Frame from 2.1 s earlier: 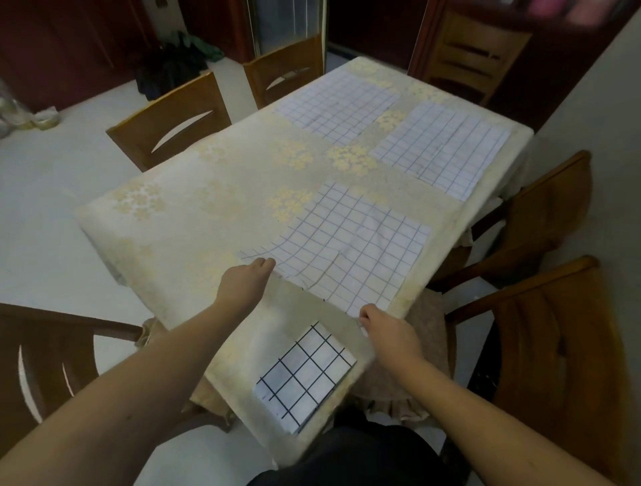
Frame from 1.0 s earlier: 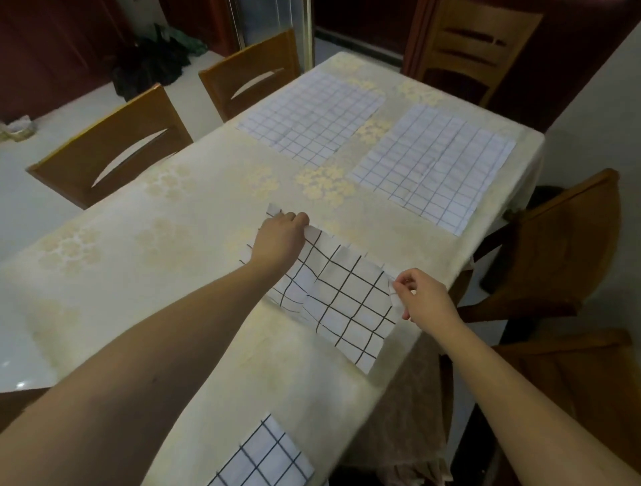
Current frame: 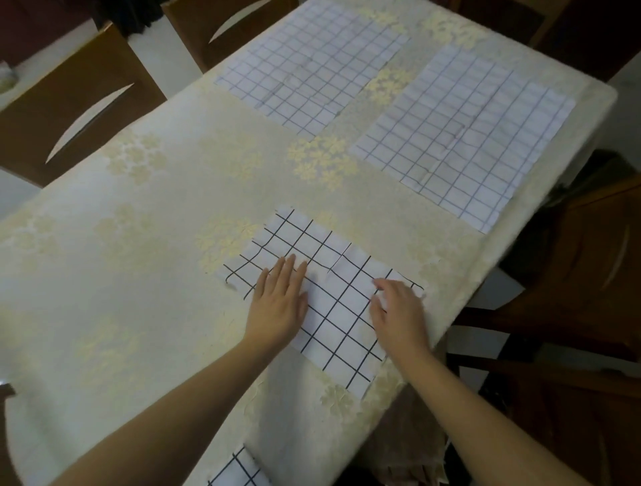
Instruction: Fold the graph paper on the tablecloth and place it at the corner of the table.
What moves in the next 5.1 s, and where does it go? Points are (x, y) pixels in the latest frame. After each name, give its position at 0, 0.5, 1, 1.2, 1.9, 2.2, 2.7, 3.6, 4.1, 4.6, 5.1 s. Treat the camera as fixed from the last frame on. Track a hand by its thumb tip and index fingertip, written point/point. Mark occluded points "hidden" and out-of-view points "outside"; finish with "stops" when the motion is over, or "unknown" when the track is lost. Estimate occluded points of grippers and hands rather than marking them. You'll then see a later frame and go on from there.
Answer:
white grid-patterned paper sheet: (325, 296) (318, 293) (320, 292) (321, 290) (331, 290) (353, 314) (355, 320) (353, 320) (325, 317) (326, 311) (342, 317)
left hand: (304, 293)/(298, 263) (291, 307)/(283, 273) (229, 276)/(214, 261) (227, 277)/(211, 283) (254, 285)/(251, 289) (304, 335)/(298, 333) (355, 380)/(350, 366) (343, 285)/(337, 273) (304, 300)/(307, 291) (286, 275)/(297, 279) (302, 303)/(307, 299)
right hand: (375, 295)/(374, 282) (320, 331)/(334, 294) (334, 340)/(346, 306) (319, 347)/(326, 313) (308, 350)/(313, 312) (346, 328)/(348, 305) (427, 318)/(423, 306) (392, 318)/(415, 292) (357, 314)/(369, 292) (358, 314)/(355, 305) (372, 298)/(368, 299)

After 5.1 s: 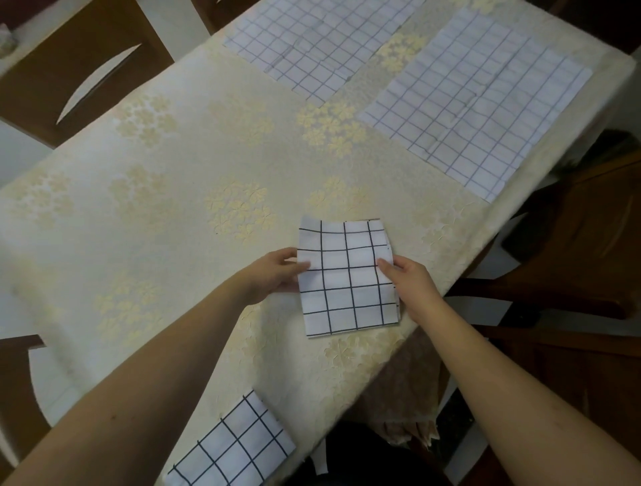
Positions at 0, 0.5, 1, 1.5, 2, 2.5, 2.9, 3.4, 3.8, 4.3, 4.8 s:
white grid-patterned paper sheet: (348, 277) (340, 276) (347, 295) (337, 280) (326, 294) (283, 351) (232, 468) outside (225, 475) (220, 481) (223, 468)
left hand: (309, 262)/(314, 259) (300, 282)/(309, 270) (293, 269)/(307, 274) (296, 265)/(289, 250) (275, 281)/(271, 279) (239, 371)/(238, 363) (173, 485)/(174, 473) outside outside outside/(151, 478) outside/(196, 454)
right hand: (377, 259)/(373, 261) (373, 271)/(366, 262) (388, 255)/(378, 250) (371, 266)/(369, 261) (354, 273)/(360, 280) (316, 310)/(319, 303) (276, 421)/(281, 401) (262, 435)/(272, 421) (252, 422)/(261, 415) (248, 416)/(252, 395) (227, 459)/(224, 413)

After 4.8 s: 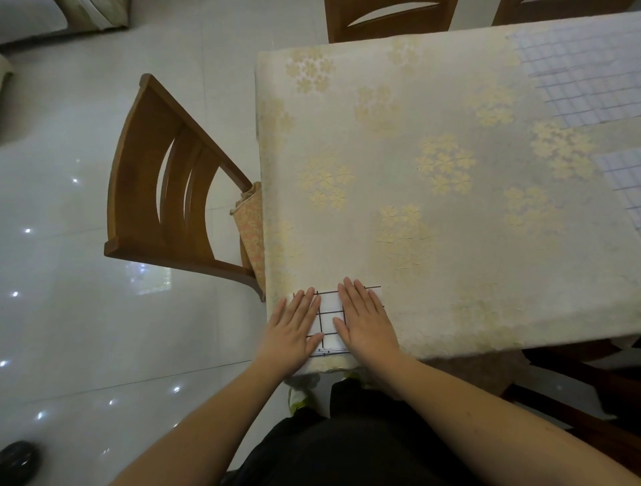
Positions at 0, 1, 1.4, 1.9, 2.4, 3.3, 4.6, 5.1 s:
left hand: (321, 329)/(311, 301) (305, 309)/(293, 282) (236, 332)/(220, 294) outside/(5, 366) outside outside (15, 1)/outside outside
right hand: (338, 319)/(346, 291) (341, 307)/(345, 275) (256, 324)/(265, 286) (76, 393)/(85, 348) (21, 359)/(52, 314) outside (33, 3)/outside outside

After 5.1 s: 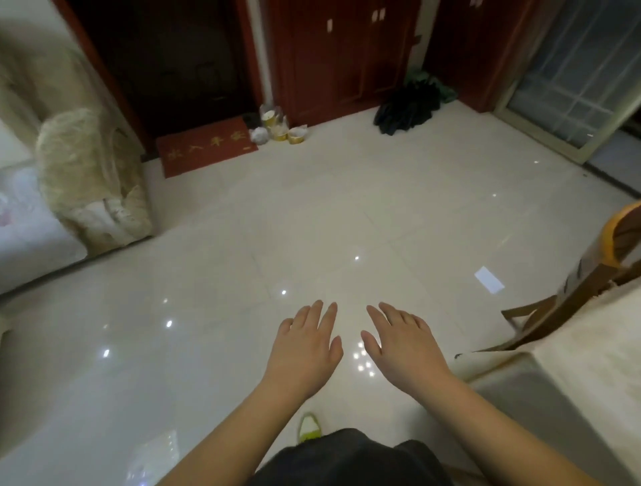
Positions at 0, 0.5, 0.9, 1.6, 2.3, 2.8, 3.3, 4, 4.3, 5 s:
left hand: (339, 333)/(334, 297) (406, 213)/(412, 189) (495, 146)/(503, 131) (571, 57)/(580, 50) outside outside outside outside outside outside
right hand: (365, 330)/(370, 311) (425, 224)/(434, 210) (518, 155)/(522, 151) (583, 80)/(592, 82) outside outside outside outside outside outside

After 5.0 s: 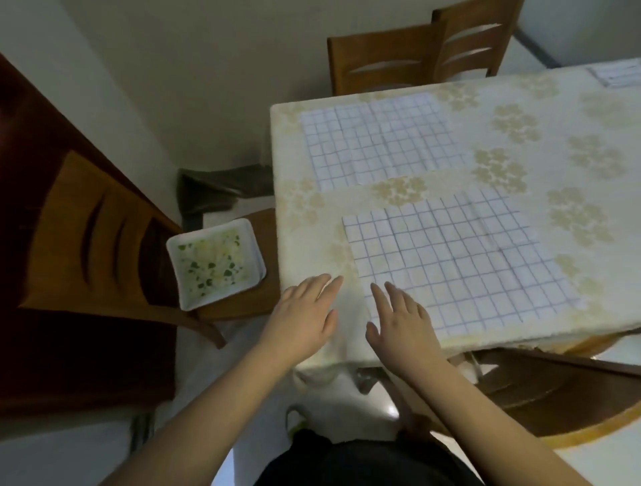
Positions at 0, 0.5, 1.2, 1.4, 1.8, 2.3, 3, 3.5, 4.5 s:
white grid-patterned paper sheet: (453, 259) (453, 259) (453, 259) (453, 259) (453, 259) (404, 258) (414, 249) (402, 254) (396, 280)
left hand: (335, 308)/(339, 273) (353, 289)/(367, 266) (361, 277)/(379, 256) (357, 276)/(377, 257) (322, 268)/(349, 265) (306, 260)/(314, 263) (332, 195)/(329, 193) (311, 194)/(309, 195) (404, 195)/(403, 198)
right hand: (368, 325)/(376, 288) (368, 338)/(391, 310) (377, 326)/(388, 314) (366, 338)/(384, 317) (350, 343)/(362, 326) (322, 340)/(351, 327) (395, 308)/(398, 301) (376, 304)/(378, 298) (488, 287)/(482, 285)

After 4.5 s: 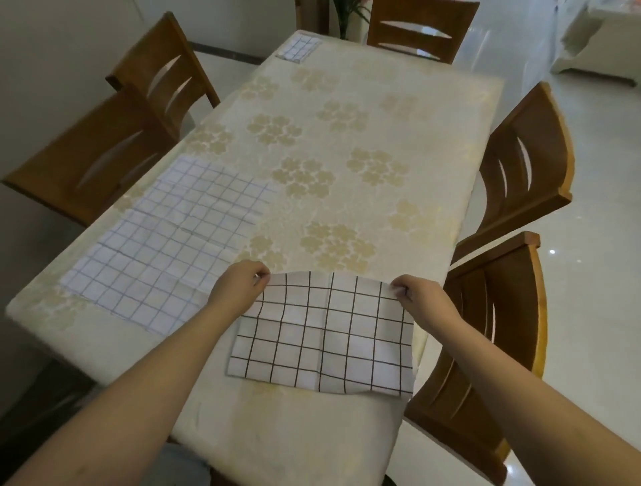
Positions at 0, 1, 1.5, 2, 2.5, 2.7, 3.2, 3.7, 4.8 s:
white grid-patterned paper sheet: (325, 332) (321, 332) (321, 326) (325, 321) (328, 328) (328, 328) (313, 335) (339, 335) (336, 346)
left hand: (267, 276)/(267, 277) (328, 363)/(317, 326) (331, 373)/(309, 324) (298, 362)/(286, 325) (234, 370)/(220, 372) (237, 371)/(229, 374) (213, 374)/(210, 365) (312, 382)/(311, 389) (336, 395)/(318, 353)
right hand: (400, 286)/(392, 285) (379, 349)/(409, 328) (395, 391)/(409, 367) (342, 395)/(352, 357) (334, 394)/(344, 353) (332, 393)/(344, 353) (306, 401)/(316, 362) (361, 415)/(369, 377) (355, 365)/(355, 332)

